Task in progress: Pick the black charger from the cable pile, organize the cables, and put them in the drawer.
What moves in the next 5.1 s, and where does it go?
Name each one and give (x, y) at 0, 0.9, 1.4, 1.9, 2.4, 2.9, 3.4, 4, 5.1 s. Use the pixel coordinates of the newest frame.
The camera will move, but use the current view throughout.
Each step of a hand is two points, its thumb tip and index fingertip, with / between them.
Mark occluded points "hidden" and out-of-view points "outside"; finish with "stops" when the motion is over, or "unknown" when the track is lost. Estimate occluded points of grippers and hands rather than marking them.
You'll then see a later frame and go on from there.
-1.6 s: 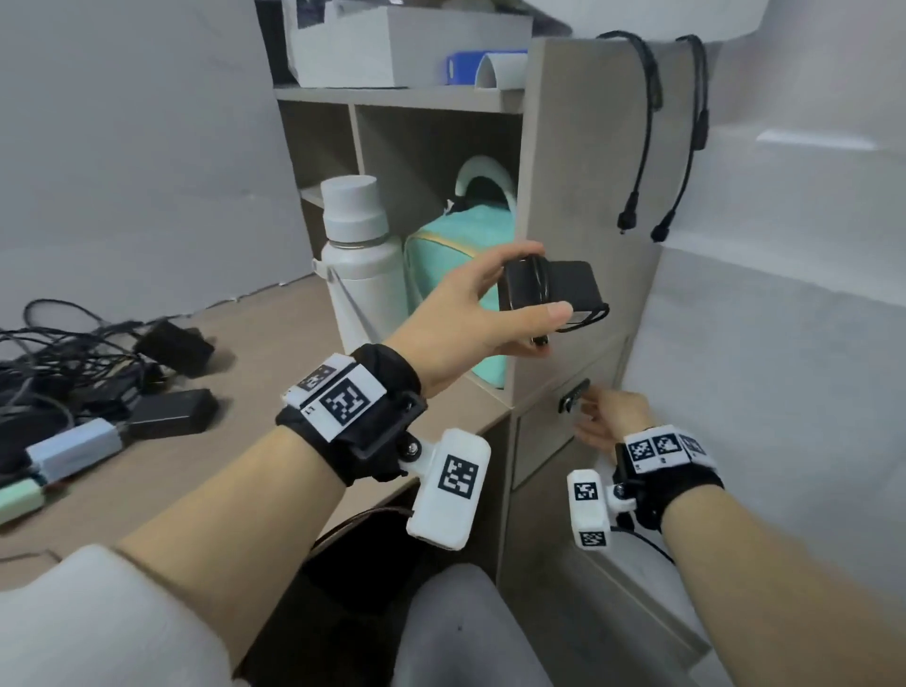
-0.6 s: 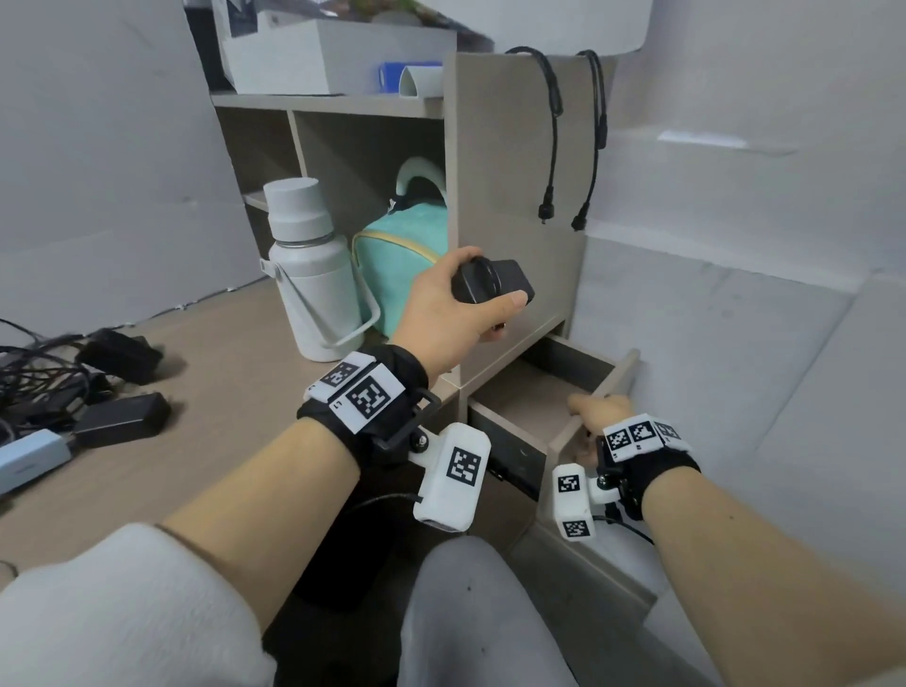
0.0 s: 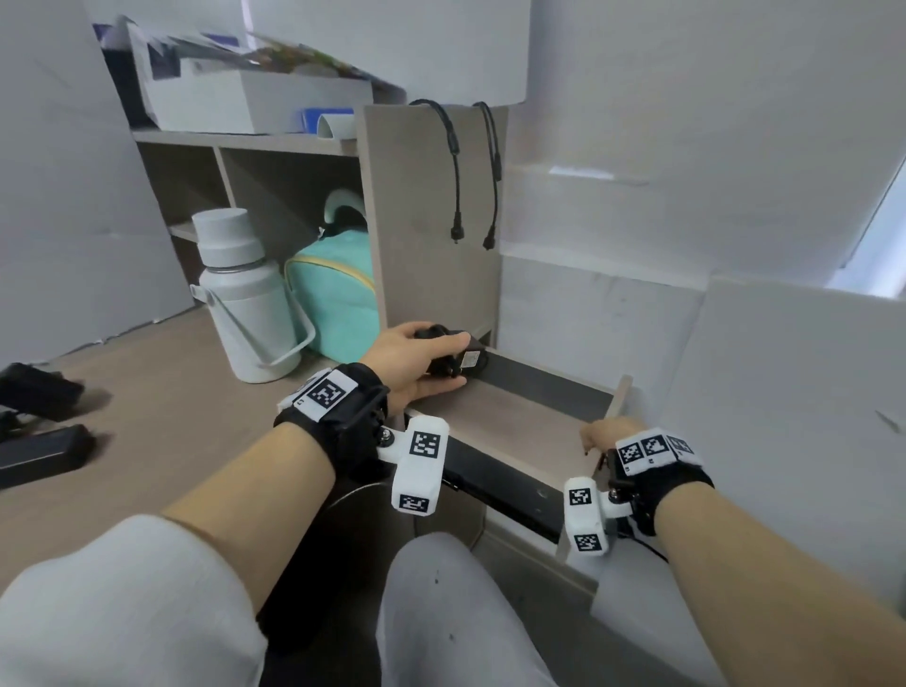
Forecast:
black charger with wrapped cord: (453, 354) (473, 376) hidden hidden hidden hidden hidden hidden hidden
tangled pile of cables and chargers: (31, 418) (31, 418) (31, 418) (31, 418) (31, 418) (31, 418) (31, 418) outside outside
left hand: (469, 341)/(454, 334) (398, 323)/(395, 370) (392, 287)/(394, 291) (394, 287)/(397, 293) (369, 301)/(368, 305) outside outside outside outside
right hand: (584, 441)/(591, 438) (455, 368)/(464, 367) (426, 396)/(436, 395) (420, 402)/(426, 398) (418, 376)/(423, 383) (41, 364)/(47, 367) outside outside outside

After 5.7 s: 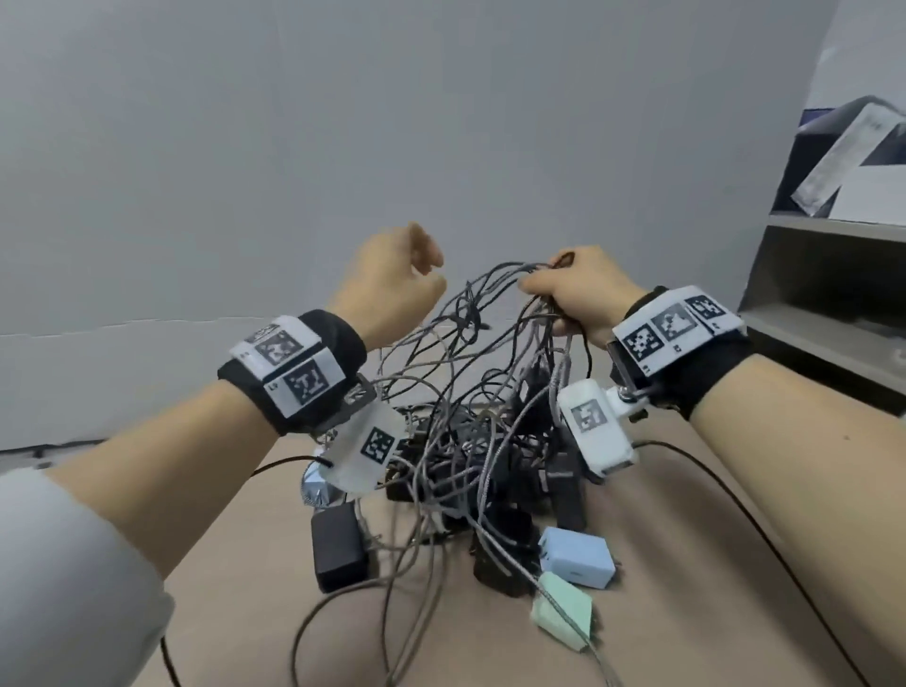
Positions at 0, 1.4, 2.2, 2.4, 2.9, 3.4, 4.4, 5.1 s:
black charger with thin cord: hidden (407, 337) (435, 406) (457, 403) (442, 417) (430, 377) (395, 348) (372, 395)
tangled pile of cables and chargers: (474, 432) (453, 448) (449, 458) (443, 458) (452, 466) (438, 468) (417, 494) (425, 474)
left hand: (427, 280)/(440, 269) (449, 272)/(464, 283) (435, 319)/(452, 288) (471, 277)/(476, 282) (449, 291)/(453, 294) (403, 221)/(417, 239) (400, 183)/(413, 203) (391, 229)/(405, 249)
right hand: (519, 288)/(542, 280) (495, 195)/(503, 190) (470, 270)/(472, 264) (457, 259)/(455, 241) (470, 270)/(467, 248) (468, 316)/(463, 301) (391, 459)/(420, 368) (444, 447)/(465, 407)

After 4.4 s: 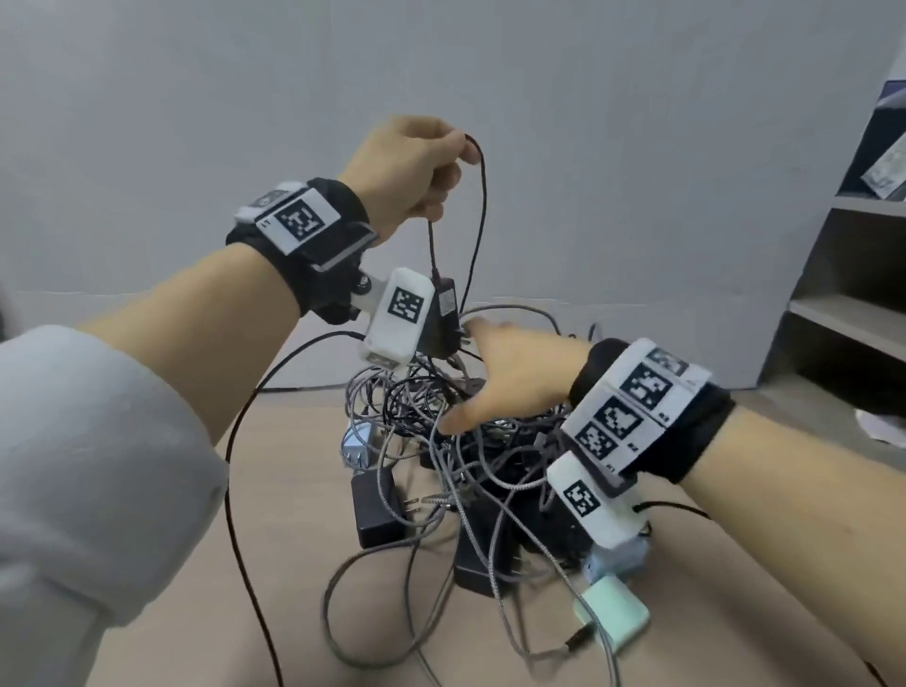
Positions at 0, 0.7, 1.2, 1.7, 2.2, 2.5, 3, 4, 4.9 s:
black charger with thin cord: (442, 317) (418, 362) (413, 422) hidden hidden hidden hidden hidden (400, 487)
tangled pile of cables and chargers: (474, 453) (476, 438) (435, 440) (435, 440) (435, 440) (435, 440) (443, 419) (481, 451) (462, 458)
left hand: (456, 148)/(469, 169) (445, 196)/(458, 216) (414, 247)/(423, 271) (440, 305)/(447, 319) (371, 256)/(393, 294) (351, 234)/(385, 273) (381, 277)/(407, 283) (456, 368)/(449, 383) (345, 258)/(382, 269)
right hand: (438, 424)/(464, 339) (485, 418)/(504, 381) (479, 316)/(479, 331) (408, 200)/(417, 256) (383, 306)/(382, 331) (387, 367)/(398, 372) (455, 222)/(454, 237) (461, 261)/(454, 249) (375, 379)/(381, 377)

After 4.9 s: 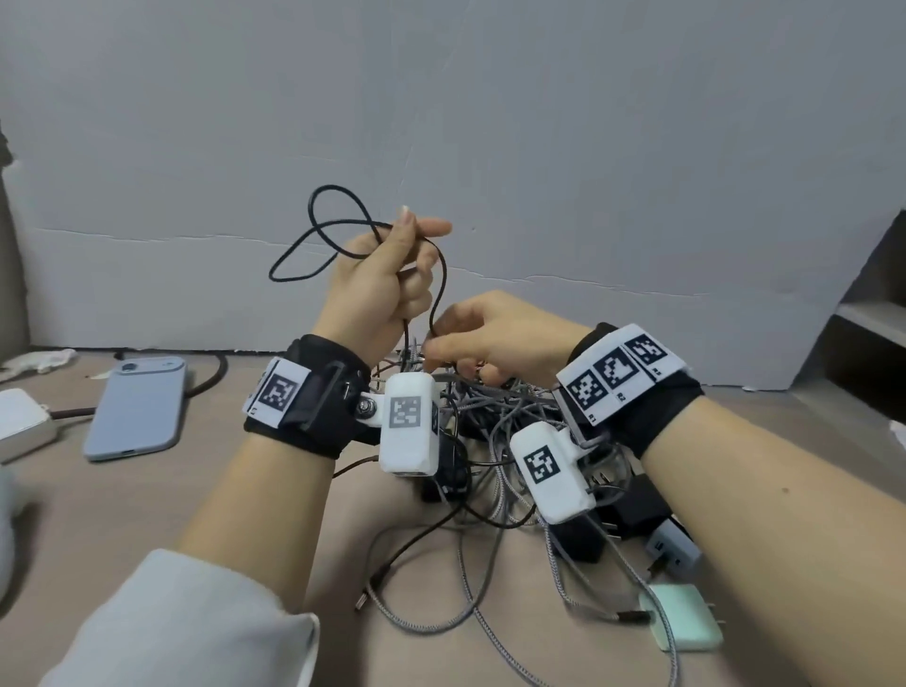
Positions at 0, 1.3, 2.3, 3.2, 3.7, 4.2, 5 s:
black charger with thin cord: (450, 465) (519, 383) (602, 395) (523, 298) (482, 300) (442, 298) (470, 305)
tangled pile of cables and chargers: (503, 439) (543, 420) stops
left hand: (408, 217)/(447, 234) (701, 255)/(645, 204) (600, 368)/(588, 357) (515, 228)/(533, 284) (489, 292)/(488, 292) (443, 282)/(436, 287) (487, 337)/(468, 285)
right hand: (428, 351)/(432, 349) (718, 223)/(709, 233) (684, 185)/(665, 199) (548, 316)/(538, 288) (545, 324)/(548, 314) (566, 303)/(562, 308) (526, 323)/(514, 327)

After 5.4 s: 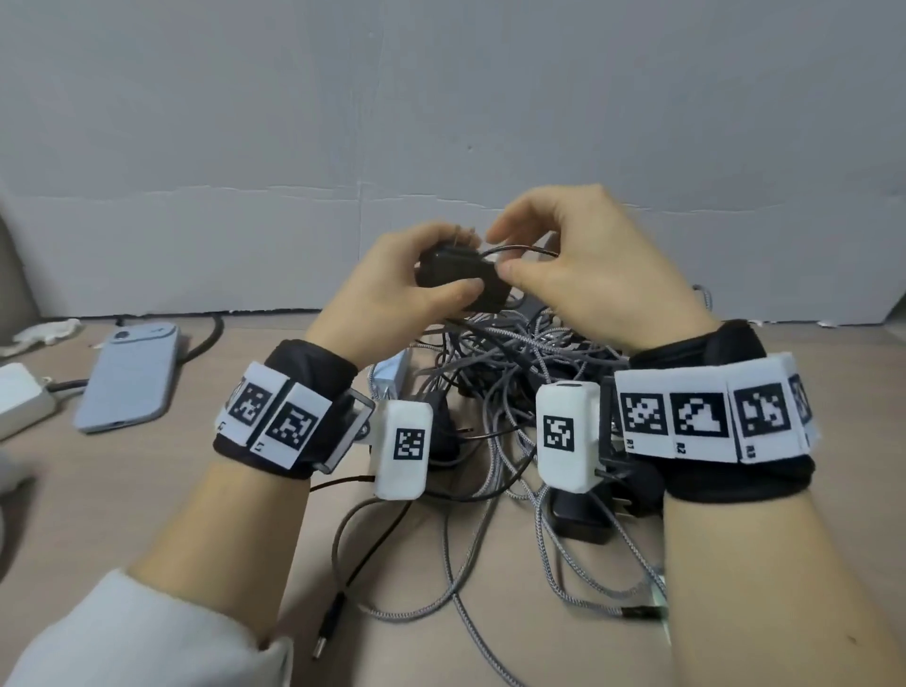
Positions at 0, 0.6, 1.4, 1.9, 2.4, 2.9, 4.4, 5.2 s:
black charger with thin cord: (462, 278) (468, 274) (475, 298) (484, 239) (444, 216) (438, 256) (434, 180) (483, 288)
left hand: (483, 287)/(479, 248) (508, 315)/(486, 242) (467, 282)/(478, 261) (443, 216)/(466, 214) (408, 192)/(420, 205) (443, 244)/(432, 216) (390, 176)/(401, 183) (454, 251)/(470, 231)
right hand: (504, 260)/(489, 246) (506, 264)/(511, 274) (531, 193)/(528, 201) (505, 262)/(489, 280) (484, 303)/(458, 282) (493, 273)/(443, 258) (476, 309)/(455, 296) (515, 218)/(501, 209)

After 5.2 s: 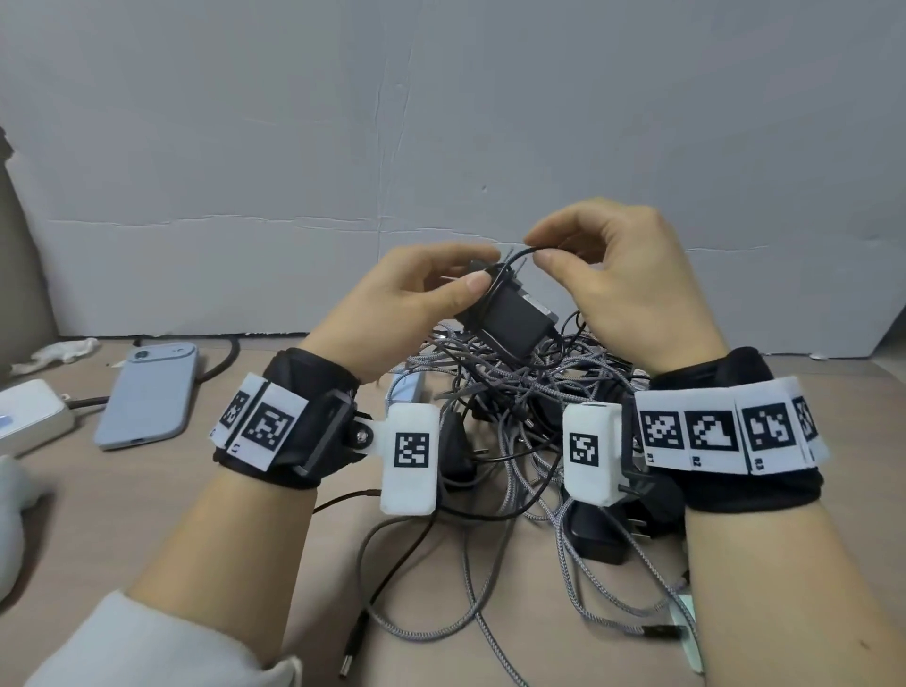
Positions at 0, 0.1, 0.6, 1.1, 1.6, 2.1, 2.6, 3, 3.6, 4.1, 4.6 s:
black charger with thin cord: (507, 313) (508, 310) (491, 238) (462, 211) (460, 299) (488, 295) (476, 226) (466, 268) (485, 305) (499, 275) (486, 295)
left hand: (481, 278)/(494, 260) (479, 276)/(498, 258) (441, 232)/(472, 227) (442, 209)/(417, 197) (458, 271)/(455, 241) (453, 260)/(473, 249) (427, 224)/(452, 223) (449, 248)/(422, 236) (460, 259)/(453, 257) (483, 289)/(470, 269) (482, 282)/(466, 297)
right hand: (538, 249)/(525, 242) (532, 256)/(518, 252) (502, 315)/(480, 306) (466, 281)/(443, 275) (520, 235)/(492, 231) (525, 256)/(500, 243) (478, 314)/(458, 296) (470, 326)/(452, 318) (501, 265)/(505, 278) (530, 233)/(528, 246) (506, 252)/(510, 263)

